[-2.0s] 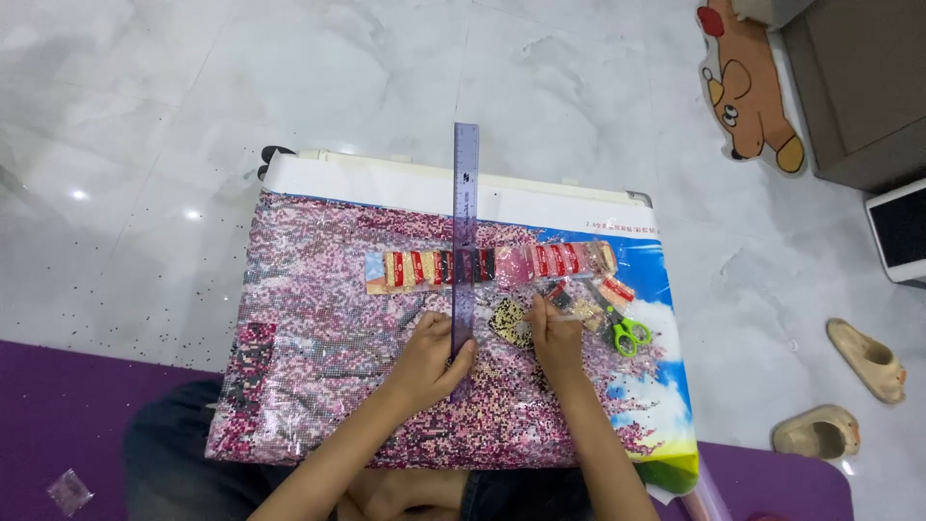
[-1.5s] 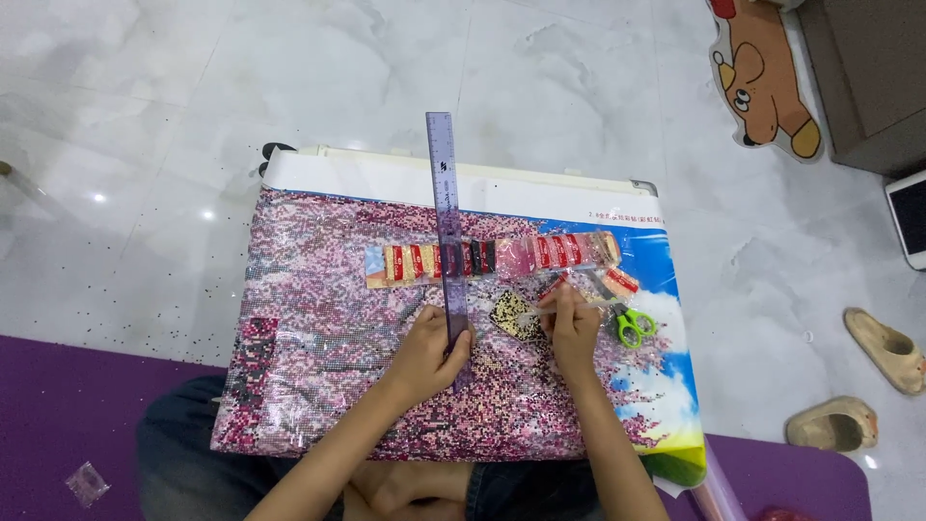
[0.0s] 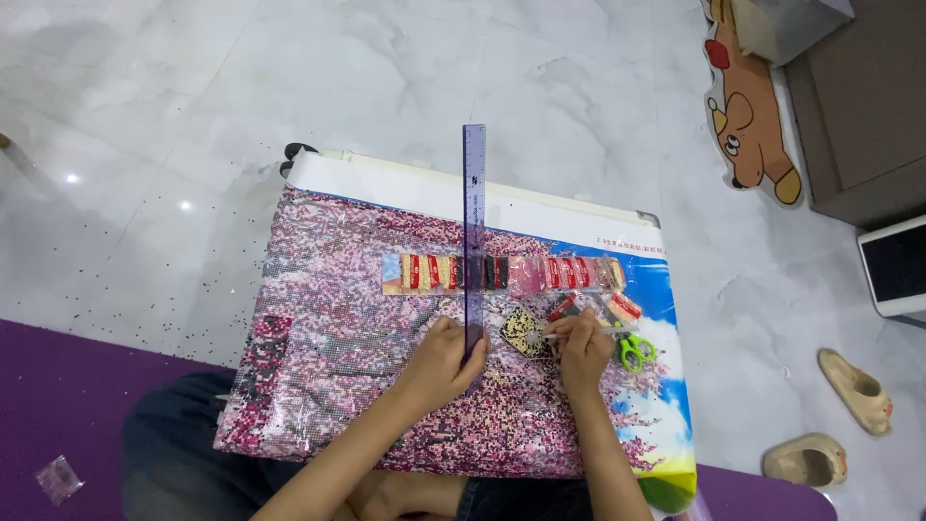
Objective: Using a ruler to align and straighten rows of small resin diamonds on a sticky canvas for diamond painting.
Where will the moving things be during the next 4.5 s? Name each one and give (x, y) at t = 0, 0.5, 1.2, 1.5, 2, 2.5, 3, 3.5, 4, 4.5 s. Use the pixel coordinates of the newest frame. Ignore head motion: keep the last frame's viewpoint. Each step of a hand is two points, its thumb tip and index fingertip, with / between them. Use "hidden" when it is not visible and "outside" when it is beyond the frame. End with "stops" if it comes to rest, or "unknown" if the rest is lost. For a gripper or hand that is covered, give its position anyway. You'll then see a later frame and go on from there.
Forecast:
translucent purple ruler: (475, 252) (473, 251) (457, 265) (457, 266) (455, 265) (458, 265) (459, 265) (453, 259) (443, 263) (445, 264)
clear diamond painting pen: (573, 333) (572, 327) (539, 361) (537, 363) (540, 355) (523, 344) (521, 343) (578, 323) stops
left hand: (485, 346)/(484, 355) (483, 344)/(479, 358) (485, 348)/(485, 338) stops
right hand: (590, 311)/(557, 334) (578, 309)/(548, 332) (520, 345)/(506, 372) (518, 345)/(507, 371) (522, 339)/(509, 367) (506, 330)/(496, 365) (502, 330)/(494, 369) (571, 299)/(552, 324) (547, 304)/(538, 334) (556, 301)/(542, 331)

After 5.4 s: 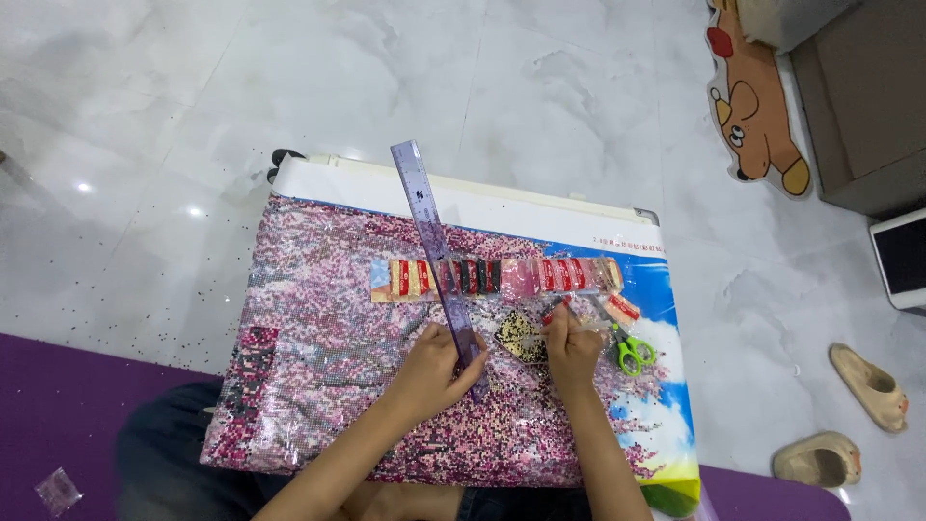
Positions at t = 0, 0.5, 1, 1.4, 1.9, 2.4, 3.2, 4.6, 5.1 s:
translucent purple ruler: (441, 269) (446, 269) (446, 270) (467, 273) (464, 272) (461, 273) (465, 271) (502, 286) (455, 271)
clear diamond painting pen: (576, 327) (569, 328) (574, 329) (547, 368) (540, 371) (527, 384) (531, 368) (576, 333) (579, 331)
left hand: (482, 360)/(481, 351) (483, 359)/(483, 353) (483, 361)/(483, 354) (483, 361)/(485, 357) (484, 363)/(486, 357) (484, 362)/(486, 356) (486, 362)/(486, 355) (500, 376)/(491, 376) (487, 365)/(490, 357)
right hand: (559, 311)/(541, 337) (544, 313)/(533, 344) (559, 315)/(542, 343) (529, 352)/(515, 382) (520, 356)/(511, 389) (513, 361)/(510, 394) (512, 356)/(506, 382) (555, 310)/(544, 335) (565, 310)/(543, 337)

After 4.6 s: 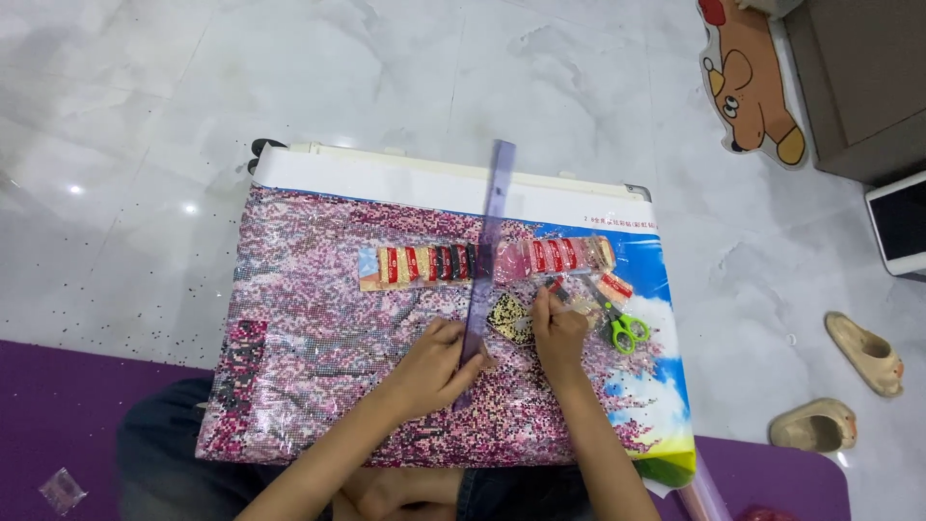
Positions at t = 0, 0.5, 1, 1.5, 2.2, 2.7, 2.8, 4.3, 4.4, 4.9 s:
translucent purple ruler: (483, 269) (435, 256) (441, 248) (437, 257) (439, 255) (446, 257) (443, 255) (496, 261) (492, 259) (479, 253)
clear diamond painting pen: (561, 314) (565, 311) (530, 352) (523, 362) (523, 365) (517, 368) (528, 370) (560, 311) (563, 311) (537, 348)
left hand: (483, 360)/(475, 361) (471, 350)/(475, 342) (468, 345)/(474, 336) (470, 347)/(472, 336) (471, 348)/(472, 337) (474, 349)/(476, 340) (473, 349)/(476, 339) (481, 362)/(468, 362) (480, 361)/(467, 361) (477, 353)/(466, 361)
right hand: (540, 291)/(529, 317) (549, 291)/(529, 319) (508, 337)/(500, 369) (500, 342)/(498, 374) (498, 343)/(497, 375) (492, 345)/(493, 376) (499, 347)/(496, 372) (535, 293)/(524, 318) (542, 293)/(528, 319) (515, 335)/(503, 366)

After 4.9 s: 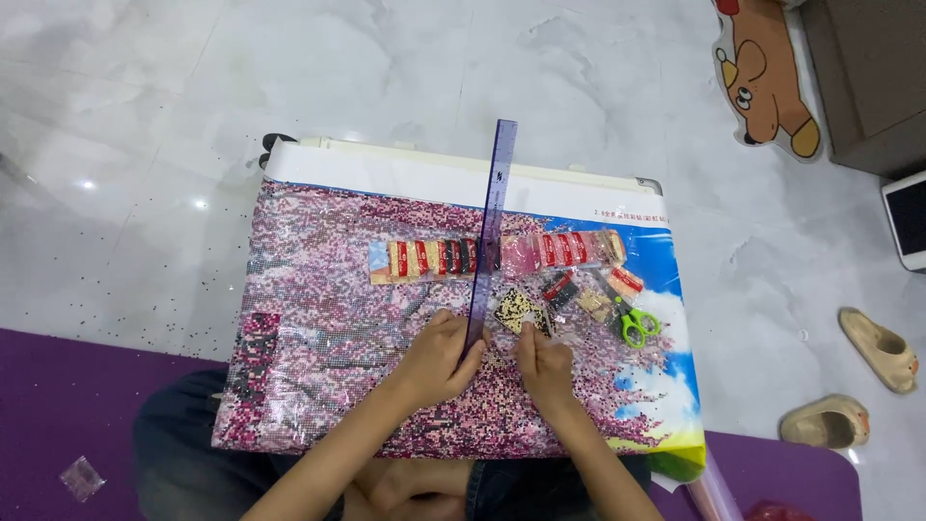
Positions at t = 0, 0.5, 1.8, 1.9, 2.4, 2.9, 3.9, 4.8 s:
translucent purple ruler: (489, 245) (482, 240) (506, 253) (523, 265) (539, 272) (533, 268) (477, 246) (490, 246)
clear diamond painting pen: (547, 340) (538, 346) (583, 341) (591, 333) (584, 301) (577, 300) (546, 347) (546, 353)
left hand: (487, 344)/(476, 353) (485, 343)/(475, 352) (488, 351)/(483, 346) (492, 356)/(487, 342) (492, 361)/(489, 344) (492, 362)/(490, 345) (487, 344)/(482, 346) (490, 346)/(480, 346)
right hand: (525, 328)/(513, 358) (516, 330)/(508, 360) (609, 321)/(566, 339) (609, 306)/(568, 325) (566, 279)/(540, 304) (564, 281)/(542, 309) (524, 327)/(512, 351) (527, 333)/(514, 357)

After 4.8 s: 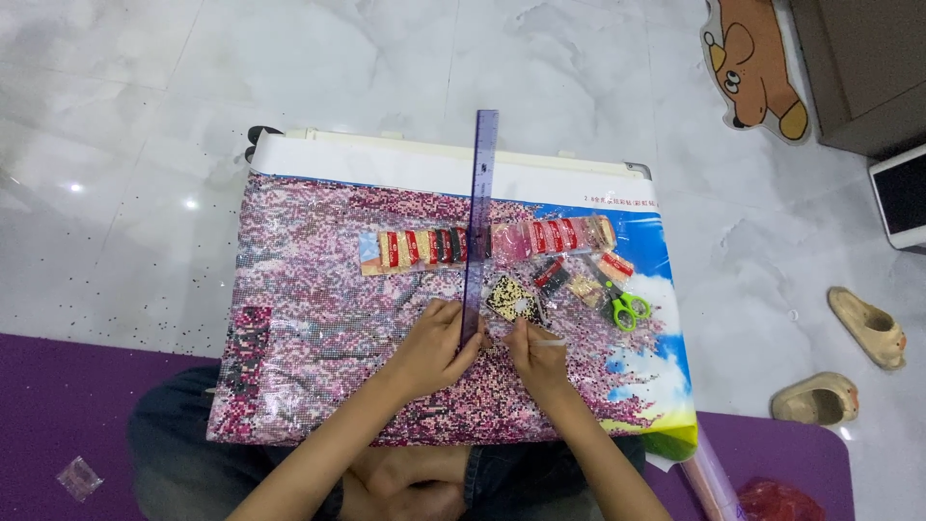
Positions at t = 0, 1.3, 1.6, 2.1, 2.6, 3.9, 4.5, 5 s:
translucent purple ruler: (479, 236) (513, 255) (524, 257) (486, 234) (493, 234) (519, 255) (525, 255) (494, 241)
clear diamond painting pen: (538, 342) (577, 287) (570, 291) (573, 294) (536, 332) (574, 290) stops
right hand: (519, 322)/(507, 347) (566, 262)/(545, 293) (554, 271)/(534, 298) (566, 272)/(539, 298) (520, 315)/(500, 342) (577, 265)/(547, 289) (544, 264)/(529, 292) (561, 267)/(535, 293)

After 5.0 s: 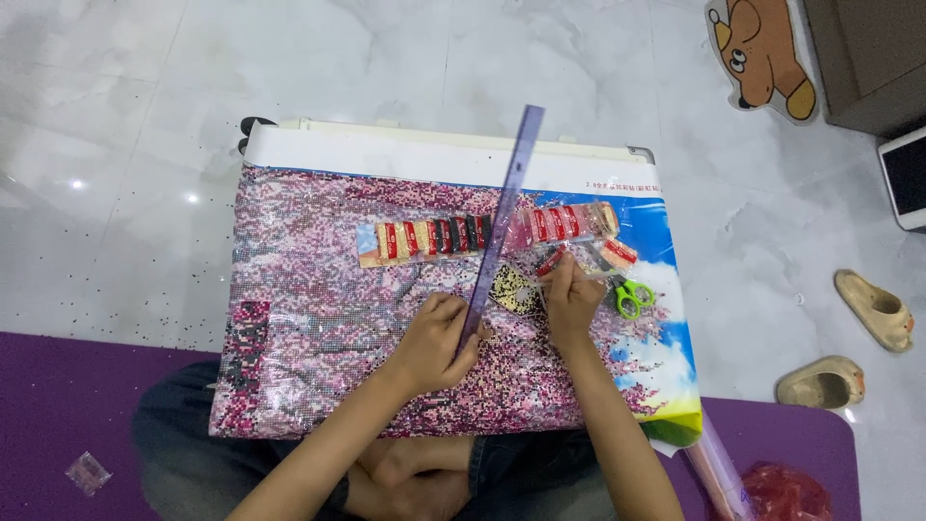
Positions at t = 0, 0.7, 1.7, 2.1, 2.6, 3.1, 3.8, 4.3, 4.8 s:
translucent purple ruler: (496, 233) (488, 226) (507, 237) (492, 230) (471, 217) (470, 219) (509, 239) (511, 240) (500, 234)
clear diamond painting pen: (576, 279) (538, 329) (545, 328) (546, 327) (526, 337) (543, 332) (578, 281) stops
right hand: (565, 259)/(540, 285) (519, 311)/(506, 337) (537, 306)/(510, 333) (534, 305)/(509, 330) (508, 314)/(502, 338) (525, 311)/(508, 334) (564, 260)/(539, 286) (546, 263)/(533, 287) (555, 262)/(535, 287)

